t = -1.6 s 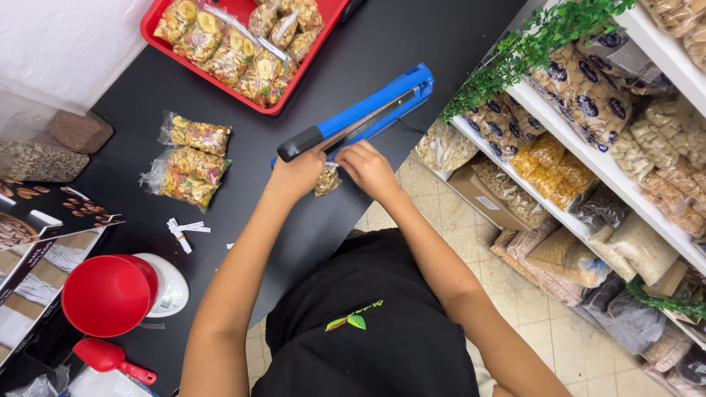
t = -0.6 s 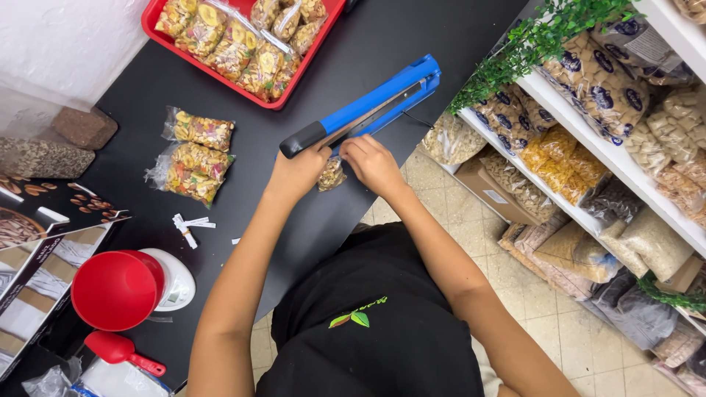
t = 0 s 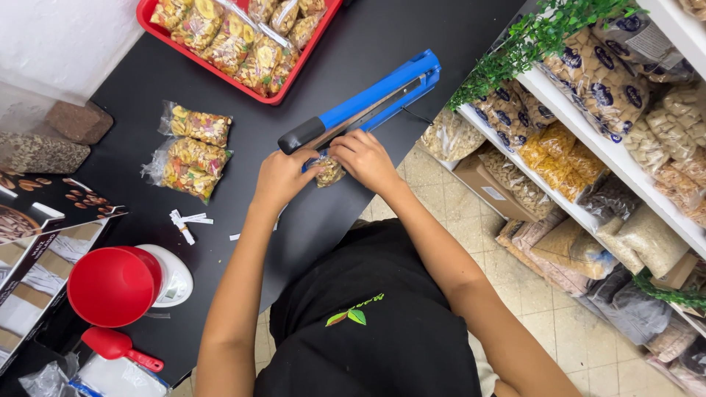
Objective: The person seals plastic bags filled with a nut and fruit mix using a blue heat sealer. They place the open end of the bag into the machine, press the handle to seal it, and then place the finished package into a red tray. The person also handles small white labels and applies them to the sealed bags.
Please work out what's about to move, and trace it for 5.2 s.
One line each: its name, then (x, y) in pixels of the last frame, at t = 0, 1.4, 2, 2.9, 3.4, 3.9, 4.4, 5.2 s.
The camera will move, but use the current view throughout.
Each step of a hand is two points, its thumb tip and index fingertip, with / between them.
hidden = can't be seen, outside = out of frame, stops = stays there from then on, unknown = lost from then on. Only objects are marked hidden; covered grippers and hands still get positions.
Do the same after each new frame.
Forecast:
left hand: (319, 168)/(316, 160) (317, 163)/(316, 154) (319, 159)/(318, 155) (318, 157)/(318, 155) (272, 141)/(272, 135) (321, 167)/(322, 157) (322, 161)/(325, 155) (325, 159)/(327, 157)
right hand: (330, 155)/(332, 153) (331, 154)/(336, 149) (329, 156)/(330, 153) (324, 152)/(324, 148) (346, 136)/(345, 126) (334, 158)/(334, 155) (336, 154)/(336, 155) (375, 130)/(370, 122)

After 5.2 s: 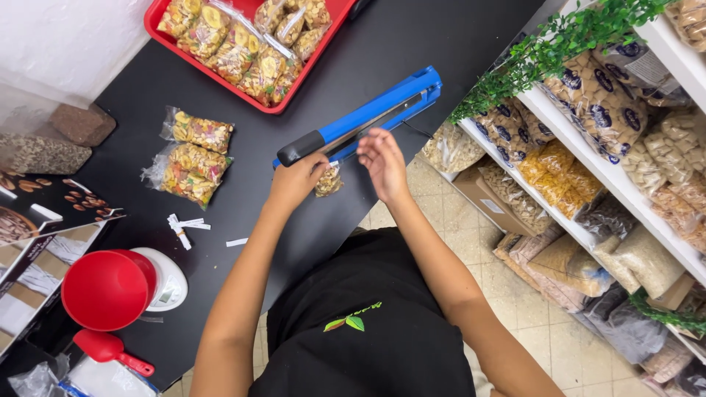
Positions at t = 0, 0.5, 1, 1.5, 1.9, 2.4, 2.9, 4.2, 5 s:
small clear bag of nut mix: (328, 180) (340, 192) (337, 215) (334, 228) (338, 233) (340, 230) (350, 218) (346, 212) (340, 206)
white paper label strip: (334, 173) (338, 178) (332, 194) (324, 209) (320, 219) (323, 214) (335, 205) (334, 196) (325, 190)
left hand: (325, 166)/(327, 164) (336, 179)/(336, 179) (315, 205)/(320, 200) (308, 216)/(308, 210) (316, 227)/(315, 219) (325, 223)/(328, 212) (331, 214)/(335, 205) (334, 200)/(337, 193) (330, 187)/(334, 181)
right hand: (376, 140)/(371, 131) (337, 215)/(332, 174) (332, 250)/(326, 214) (331, 257)/(328, 219) (334, 258)/(331, 223) (333, 259)/(330, 224) (339, 253)/(338, 214) (334, 246)/(334, 209) (332, 238)/(334, 200)

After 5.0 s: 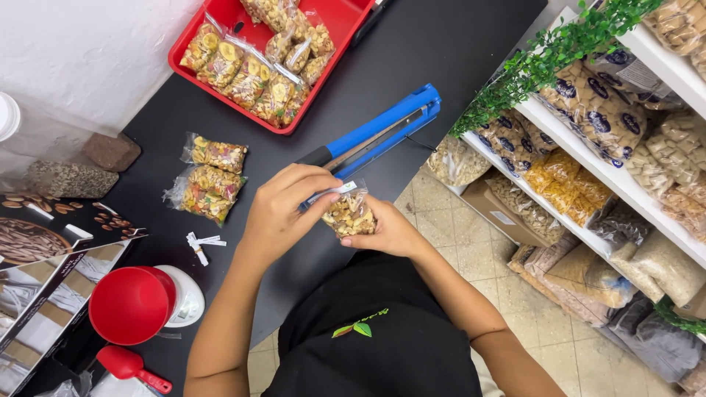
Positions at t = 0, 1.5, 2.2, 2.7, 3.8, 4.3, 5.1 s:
small clear bag of nut mix: (349, 213) (348, 218) (346, 220) (348, 220) (343, 204) (343, 207) (316, 226)
white paper label strip: (333, 192) (335, 200) (340, 199) (342, 199) (333, 187) (334, 191) (300, 210)
left hand: (338, 191)/(341, 185) (334, 196)/(334, 198) (333, 199)/(332, 186) (334, 197)/(338, 185) (316, 159)/(313, 144) (305, 196)/(299, 182) (294, 222)/(294, 215)
right hand: (342, 244)/(342, 208) (342, 247)/(342, 212) (342, 249)/(341, 213) (342, 250)/(341, 213) (345, 206)/(340, 195) (343, 220)/(333, 203) (318, 244)/(310, 228)

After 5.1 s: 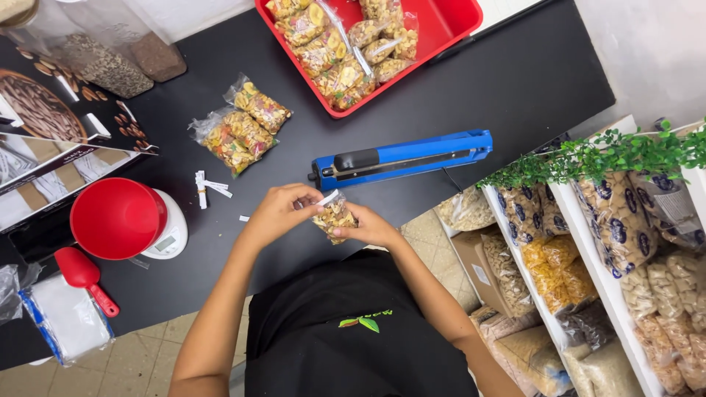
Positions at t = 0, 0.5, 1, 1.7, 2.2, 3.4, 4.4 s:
small clear bag of nut mix: (333, 218) (331, 214) (312, 226) (279, 239) (284, 267) (188, 310) outside
white paper label strip: (328, 198) (272, 192) (244, 226) stops
left hand: (320, 208)/(322, 202) (268, 200)/(267, 198) (291, 229)/(290, 212) (263, 239)/(260, 219) (266, 262)/(264, 261) (172, 307)/(177, 305) (97, 389)/outside
right hand: (329, 236)/(326, 219) (325, 234)/(323, 212) (313, 242)/(309, 218) (274, 243)/(279, 231) (273, 264)/(276, 254) (180, 315)/(188, 311) outside

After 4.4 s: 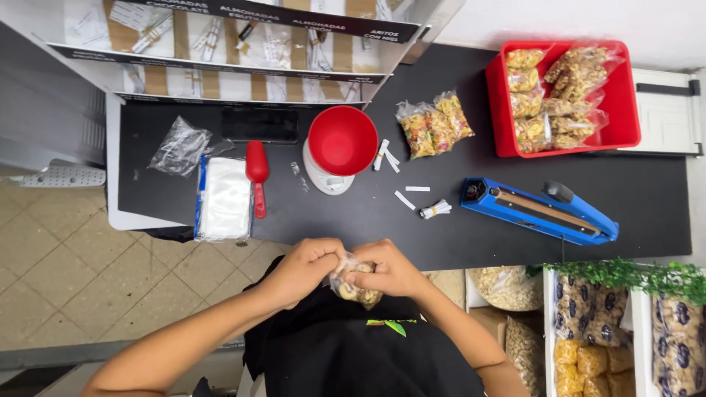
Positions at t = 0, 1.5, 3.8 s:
small clear bag of nut mix: (357, 282) (420, 297) (473, 254)
left hand: (334, 260)/(337, 275) (348, 289)/(337, 299) (263, 184)/(254, 163)
right hand: (341, 278)/(352, 278) (415, 281)/(409, 279) (491, 233)/(488, 231)

